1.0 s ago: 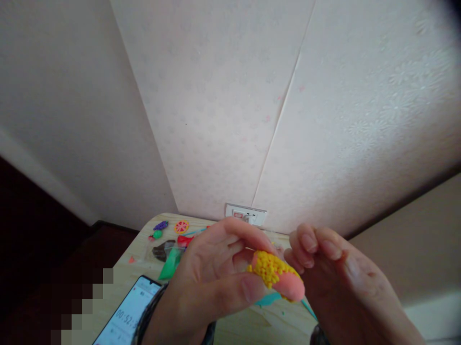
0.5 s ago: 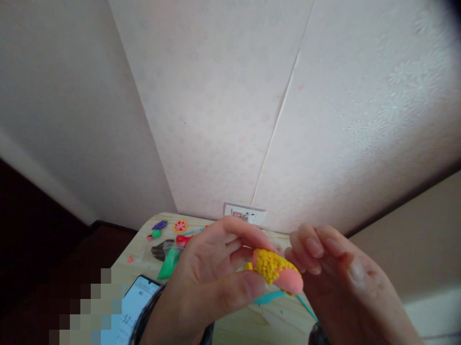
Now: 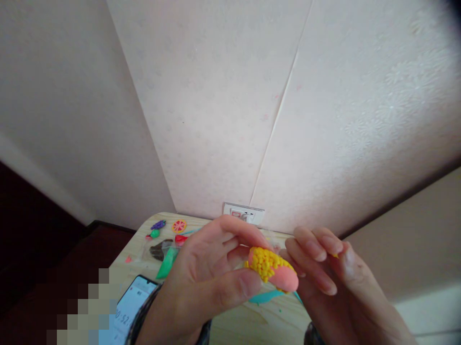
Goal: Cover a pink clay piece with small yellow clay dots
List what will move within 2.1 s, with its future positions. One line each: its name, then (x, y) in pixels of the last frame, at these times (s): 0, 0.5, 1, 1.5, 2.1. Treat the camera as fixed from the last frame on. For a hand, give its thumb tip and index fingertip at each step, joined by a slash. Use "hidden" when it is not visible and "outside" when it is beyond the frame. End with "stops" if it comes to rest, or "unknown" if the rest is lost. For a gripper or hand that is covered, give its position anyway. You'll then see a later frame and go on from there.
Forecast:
pink clay piece with yellow dots: (273, 269) (271, 269) (268, 266) (259, 261) (297, 313)
small yellow clay dot: (335, 255) (329, 263) (324, 270) (320, 276) (320, 275)
left hand: (272, 273)/(261, 257) (263, 273)/(260, 255) (266, 270)/(255, 252) (253, 266)/(251, 245) (311, 325)/(314, 274)
right hand: (341, 240)/(322, 258) (337, 236)/(325, 247) (336, 235)/(323, 238) (315, 219)/(295, 210) (328, 214)/(285, 206)

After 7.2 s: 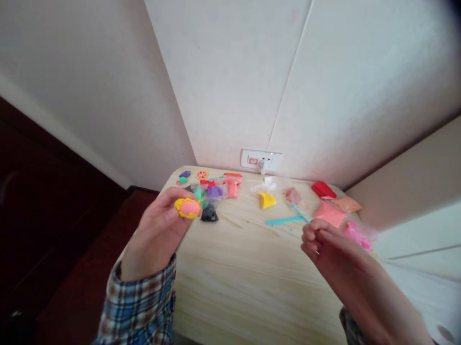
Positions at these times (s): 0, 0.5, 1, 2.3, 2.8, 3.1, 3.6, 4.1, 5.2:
pink clay piece with yellow dots: (188, 208) (277, 147) (291, 162) (278, 150) (274, 151) (273, 153) (281, 142) (291, 138) (292, 146)
small yellow clay dot: hidden hidden hidden (329, 138) (340, 133) (347, 130) (361, 123) hidden hidden
left hand: (183, 205)/(190, 202) (272, 138)/(273, 151) (289, 170)/(280, 163) (274, 143)/(273, 153) (261, 145)/(268, 150) (260, 152)/(271, 149) (271, 143)/(276, 135) (294, 147)/(288, 129) (308, 131)/(293, 146)
right hand: (316, 227)/(313, 234) (288, 159)/(279, 156) unknown

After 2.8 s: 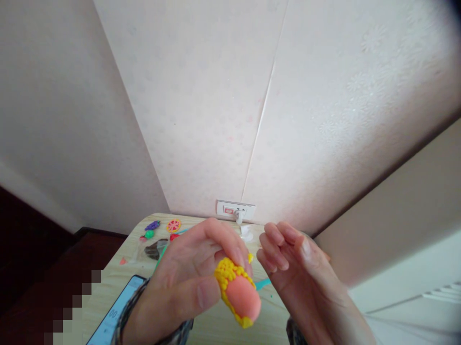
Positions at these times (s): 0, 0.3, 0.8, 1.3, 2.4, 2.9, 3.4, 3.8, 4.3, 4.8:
pink clay piece with yellow dots: (238, 291) (238, 283) (246, 265) (256, 263) (256, 276) (257, 277) (257, 278) (257, 305) (256, 315) (254, 313)
small yellow clay dot: (299, 243) (304, 244) (314, 245) hidden hidden hidden hidden hidden hidden (267, 269)
left hand: (223, 292)/(234, 276) (225, 281)/(237, 272) (236, 268)/(242, 250) (259, 275)/(252, 252) (268, 281)/(259, 261) (268, 279)/(261, 264) (273, 283)/(262, 266) unknown
right hand: (294, 232)/(277, 247) (297, 230)/(283, 248) (317, 236)/(293, 254) (334, 254)/(302, 279) (267, 295)/(274, 293) (259, 281)/(266, 257) (271, 277)/(272, 254) (268, 266)/(265, 262) (261, 272)/(262, 277) (258, 268)/(258, 274)

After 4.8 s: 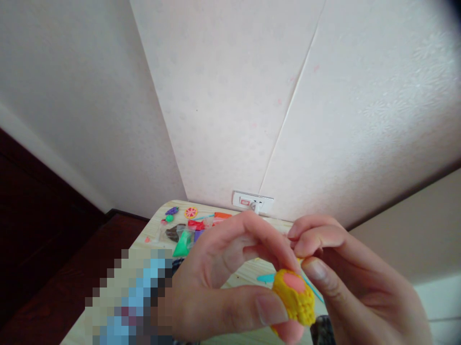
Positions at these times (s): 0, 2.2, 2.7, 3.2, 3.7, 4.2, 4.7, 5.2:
pink clay piece with yellow dots: (294, 299) (287, 293) (305, 256) (299, 250) (308, 263) (309, 262) (311, 263) (306, 259)
small yellow clay dot: (300, 259) hidden outside hidden hidden hidden (385, 279) (325, 283)
right hand: (290, 256)/(289, 263) (424, 257)/(388, 286) (455, 270)/(423, 291) (361, 245)/(358, 250) (366, 273)/(356, 281) (357, 281)/(350, 282) (390, 274)/(355, 283) (319, 277)/(320, 286)

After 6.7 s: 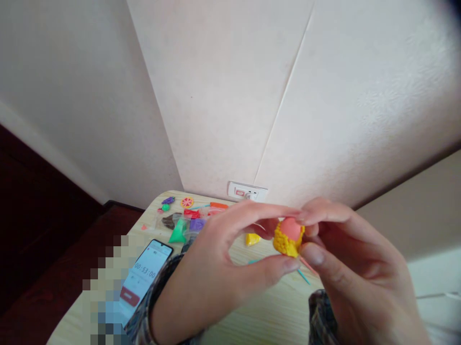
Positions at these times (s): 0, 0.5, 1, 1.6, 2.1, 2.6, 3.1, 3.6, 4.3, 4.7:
pink clay piece with yellow dots: (290, 237) (246, 208) (261, 220) (276, 237) (275, 238) (276, 240) (278, 242) (269, 224) (253, 216) (251, 219)
small yellow clay dot: hidden hidden hidden (302, 248) (286, 242) (284, 246) hidden hidden hidden hidden
left hand: (307, 262)/(313, 226) (260, 222)/(261, 200) (274, 242)/(274, 209) (283, 257)/(284, 228) (283, 255)/(286, 228) (287, 257)/(289, 229) (285, 255)/(297, 226) (272, 241)/(280, 218) (255, 226)/(262, 203) (254, 240)/(260, 204)
right hand: (296, 241)/(292, 233) (281, 266)/(283, 275) (265, 280)/(261, 286) (292, 235)/(290, 244) (283, 237)/(279, 245) (283, 240)/(277, 247) (301, 242)/(291, 240) (313, 228)/(303, 232) (266, 275)/(260, 277) outside

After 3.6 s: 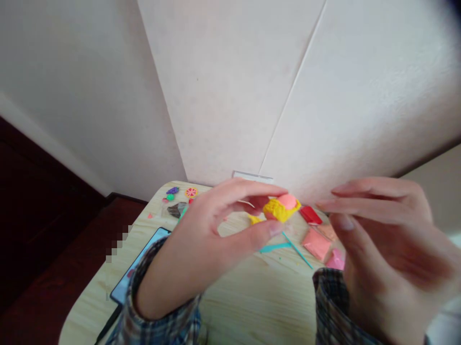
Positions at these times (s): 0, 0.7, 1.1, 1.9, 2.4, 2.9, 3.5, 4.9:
pink clay piece with yellow dots: (282, 207) (265, 200) (266, 201) (269, 212) (274, 226) (276, 227) (285, 235) (286, 235)
small yellow clay dot: hidden hidden hidden hidden hidden (327, 205) (300, 243) hidden
left hand: (286, 223)/(292, 202) (268, 209)/(274, 188) (270, 221)/(273, 187) (271, 227)/(281, 202) (281, 252)/(288, 217) (282, 245)/(290, 216) (291, 251)/(311, 221) (295, 256)/(310, 217)
right hand: (326, 211)/(318, 214) (269, 264)/(264, 265) outside (277, 264)/(272, 269) (312, 199)/(310, 206) (329, 204)/(328, 212) (302, 237)/(294, 245) unknown

